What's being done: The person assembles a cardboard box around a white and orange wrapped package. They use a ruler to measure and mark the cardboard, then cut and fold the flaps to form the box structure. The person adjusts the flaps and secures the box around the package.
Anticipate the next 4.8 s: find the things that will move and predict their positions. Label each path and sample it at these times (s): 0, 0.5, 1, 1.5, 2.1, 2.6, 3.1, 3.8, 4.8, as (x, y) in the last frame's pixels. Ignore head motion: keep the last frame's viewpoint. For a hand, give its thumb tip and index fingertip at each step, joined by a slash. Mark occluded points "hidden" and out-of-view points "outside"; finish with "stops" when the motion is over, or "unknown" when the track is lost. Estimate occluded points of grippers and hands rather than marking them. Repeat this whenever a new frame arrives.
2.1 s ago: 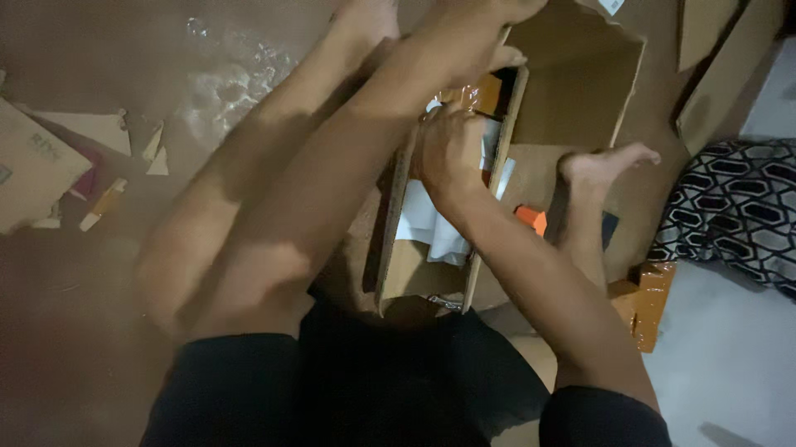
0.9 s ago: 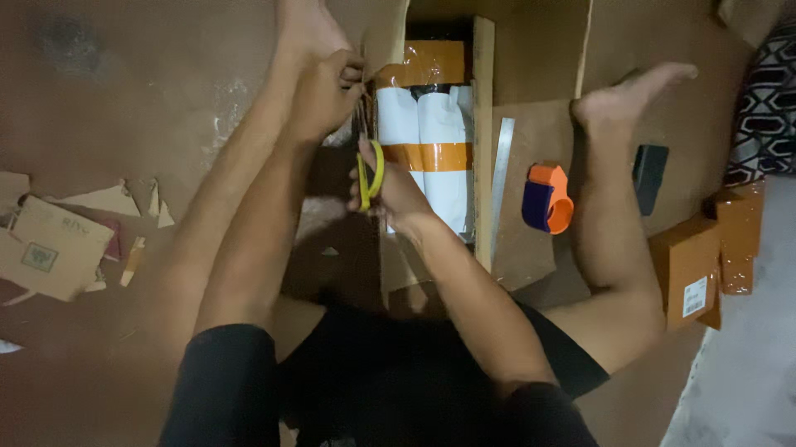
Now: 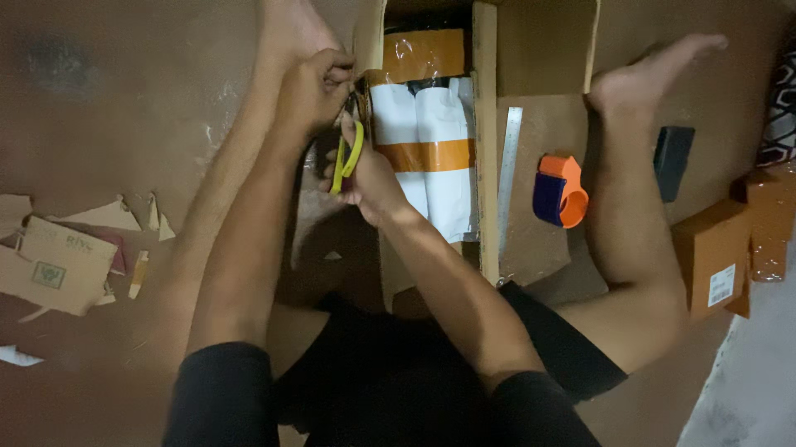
brown cardboard box: (438, 130) (435, 129) (431, 131) (429, 131) (419, 144) (429, 201) (422, 191) (432, 172) (436, 151)
white and orange wrapped package: (424, 144) (424, 144) (424, 144) (424, 143) (431, 139) (441, 181) (437, 169) (437, 155) (436, 143)
yellow-handled scissors: (351, 137) (349, 126) (349, 125) (371, 185) (587, 145) (569, 133) (554, 123) stops
steel ruler: (509, 174) (509, 174) (509, 174) (509, 174) (509, 174) (509, 174) (509, 174) (518, 199) (472, 124)
left hand: (346, 84)/(348, 58) (346, 85)/(348, 59) (343, 85)/(344, 61) (341, 91)/(339, 66) (367, 119)/(348, 94) (361, 136)/(358, 117) (360, 129)/(356, 95) (370, 119)/(368, 81) (379, 115)/(372, 80)
right hand: (350, 121)/(331, 156) (352, 110)/(331, 146) (348, 113)/(329, 144) (371, 186)/(353, 212) (577, 159)/(589, 150) (527, 249)/(533, 241) (483, 236)/(495, 224) (546, 226)/(571, 210) (508, 140)/(520, 153)

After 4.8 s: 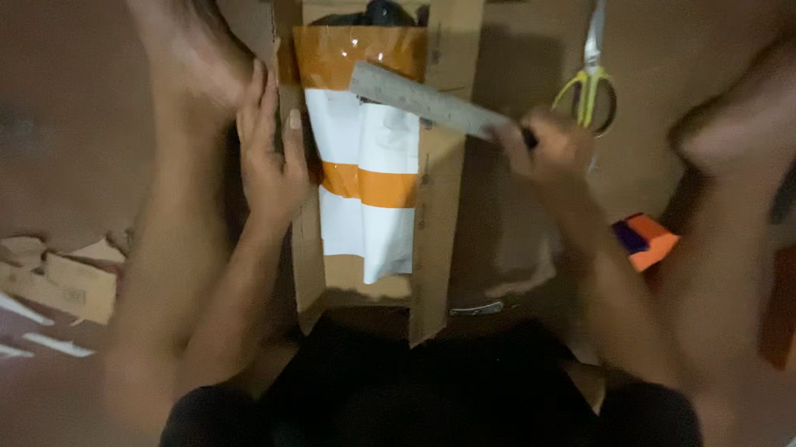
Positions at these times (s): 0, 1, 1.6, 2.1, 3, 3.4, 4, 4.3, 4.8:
brown cardboard box: (379, 155) (372, 129) (374, 133) (376, 136) (375, 132) (371, 129) (374, 127) (375, 136) (379, 155)
steel ruler: (442, 108) (397, 76) (395, 75) (400, 77) (397, 76) (396, 70) (402, 63) (459, 120) (395, 138)
left hand: (290, 118)/(271, 72) (298, 121)/(260, 70) (260, 76)/(276, 49) (269, 80)/(283, 56) (279, 65)/(276, 34) (280, 55)/(274, 24) (291, 46)/(280, 12) (244, 61)/(256, 33) (268, 122)/(280, 97)
right hand: (498, 126)/(520, 143) (449, 82)/(479, 70) (453, 96)/(497, 94) (456, 98)/(506, 100) (449, 103)/(497, 101) (450, 97)/(504, 94) (447, 80)/(501, 86) (498, 131)/(549, 136) (445, 166)/(494, 160)

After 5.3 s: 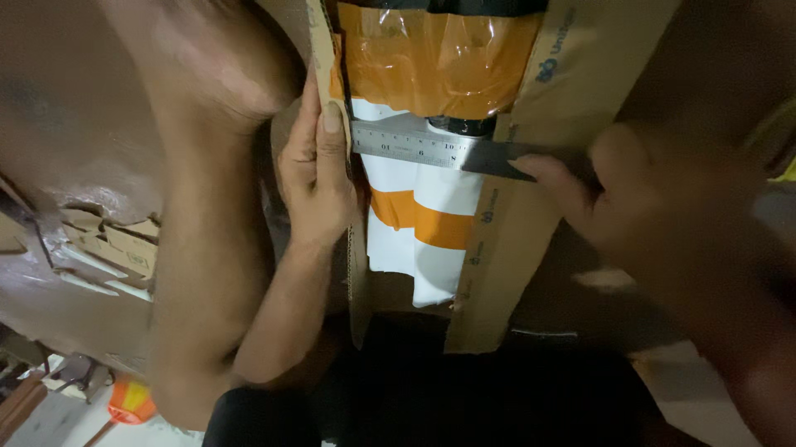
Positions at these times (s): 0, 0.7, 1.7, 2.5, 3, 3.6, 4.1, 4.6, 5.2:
brown cardboard box: (454, 155) (442, 164) (444, 177) (446, 186) (457, 201) (460, 252) (460, 253) (471, 244) (473, 236)
steel ruler: (479, 155) (476, 207) (485, 234) (458, 239) (509, 221) (611, 253) (545, 443) stops
left hand: (332, 116)/(323, 67) (319, 178)/(331, 136) (330, 200)/(330, 159) (346, 209)/(340, 171) (355, 236)/(357, 201) (375, 218)/(372, 197) (378, 188)/(370, 193) (399, 248)/(395, 239) (402, 258)/(399, 249)
right hand: (538, 190)/(618, 198) (537, 220)/(606, 234) (554, 242)/(615, 253) (513, 244)/(578, 255) (532, 286)/(574, 268) (614, 248)/(625, 233) (378, 294)/(396, 280) (396, 255)/(398, 245) (395, 265)/(402, 257)

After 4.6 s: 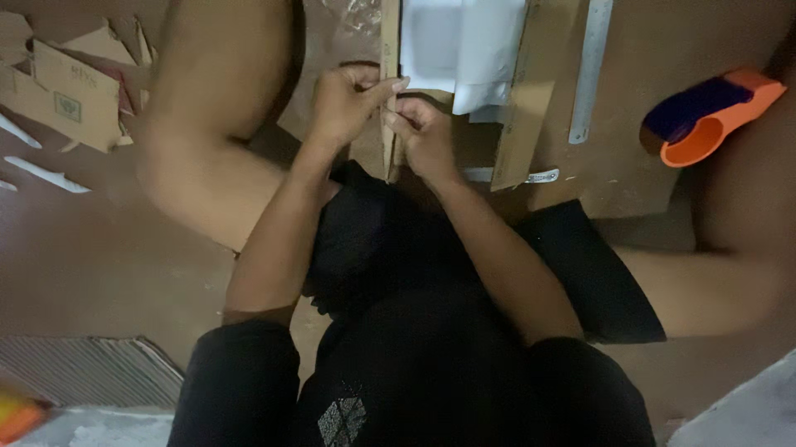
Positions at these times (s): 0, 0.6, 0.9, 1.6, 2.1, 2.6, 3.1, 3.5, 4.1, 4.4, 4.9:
brown cardboard box: (466, 87) (465, 88) (466, 86) (462, 79) (469, 50) outside outside outside outside outside outside
white and orange wrapped package: (460, 50) (460, 50) (460, 50) (460, 50) (460, 50) (460, 50) outside outside outside stops
left hand: (401, 80)/(392, 85) (398, 107)/(392, 105) (396, 111)/(385, 113) (391, 127)/(387, 133) (404, 102)/(389, 118) outside outside outside outside outside outside
right hand: (388, 116)/(389, 109) (384, 136)/(390, 131) (385, 151)/(394, 148) (392, 166)/(395, 164) (409, 175)/(413, 174) (408, 149)/(412, 152) outside outside outside outside outside

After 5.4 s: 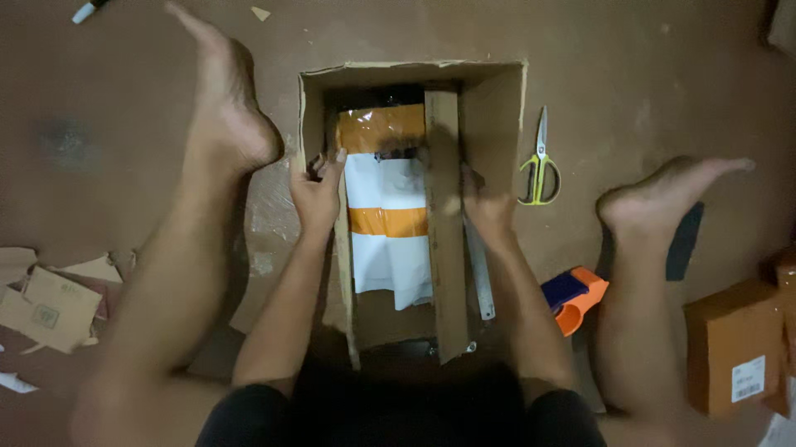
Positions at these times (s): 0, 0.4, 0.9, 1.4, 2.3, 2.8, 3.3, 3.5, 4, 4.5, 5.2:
brown cardboard box: (400, 192) (402, 193) (408, 209) (400, 208) (394, 207) (398, 218) (411, 292) (418, 280) (430, 352) (396, 323) (379, 299)
white and orange wrapped package: (387, 205) (386, 203) (391, 226) (389, 238) (395, 249) (383, 280) (386, 397) (392, 368) (399, 445) (370, 438) (367, 430)
left hand: (343, 156)/(328, 143) (340, 157)/(336, 149) (339, 195)/(336, 181) (332, 203)/(315, 189) (342, 209)/(349, 200) (313, 167)/(344, 154) (321, 248)/(349, 194) (324, 276)/(371, 246) (321, 365)/(372, 359) (288, 362)/(292, 279) (281, 318)/(318, 282)
right hand: (469, 174)/(473, 167) (468, 184)/(466, 178) (463, 187)/(459, 191) (453, 182)/(459, 175) (445, 185)/(459, 164) (505, 156)/(524, 141) (630, 282)/(693, 131) (711, 142)/(679, 88) outside/(786, 151) (555, 205)/(547, 137) (463, 289)/(481, 246)

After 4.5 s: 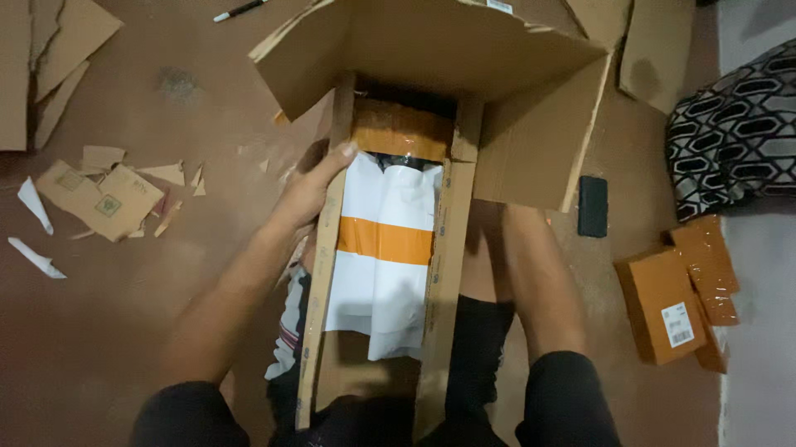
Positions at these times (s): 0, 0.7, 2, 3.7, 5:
brown cardboard box: (400, 192) (390, 178) (368, 208) (363, 206) (355, 188)
white and orange wrapped package: (387, 226) (377, 210) (372, 216) (363, 212) (353, 204)
left hand: (347, 148)/(340, 143) (343, 133)/(360, 137) (333, 218)/(321, 221) unknown
right hand: (493, 104)/(489, 92) (444, 188)/(455, 173) (360, 167)/(377, 167) (355, 167)/(348, 147) (351, 178)/(341, 156)

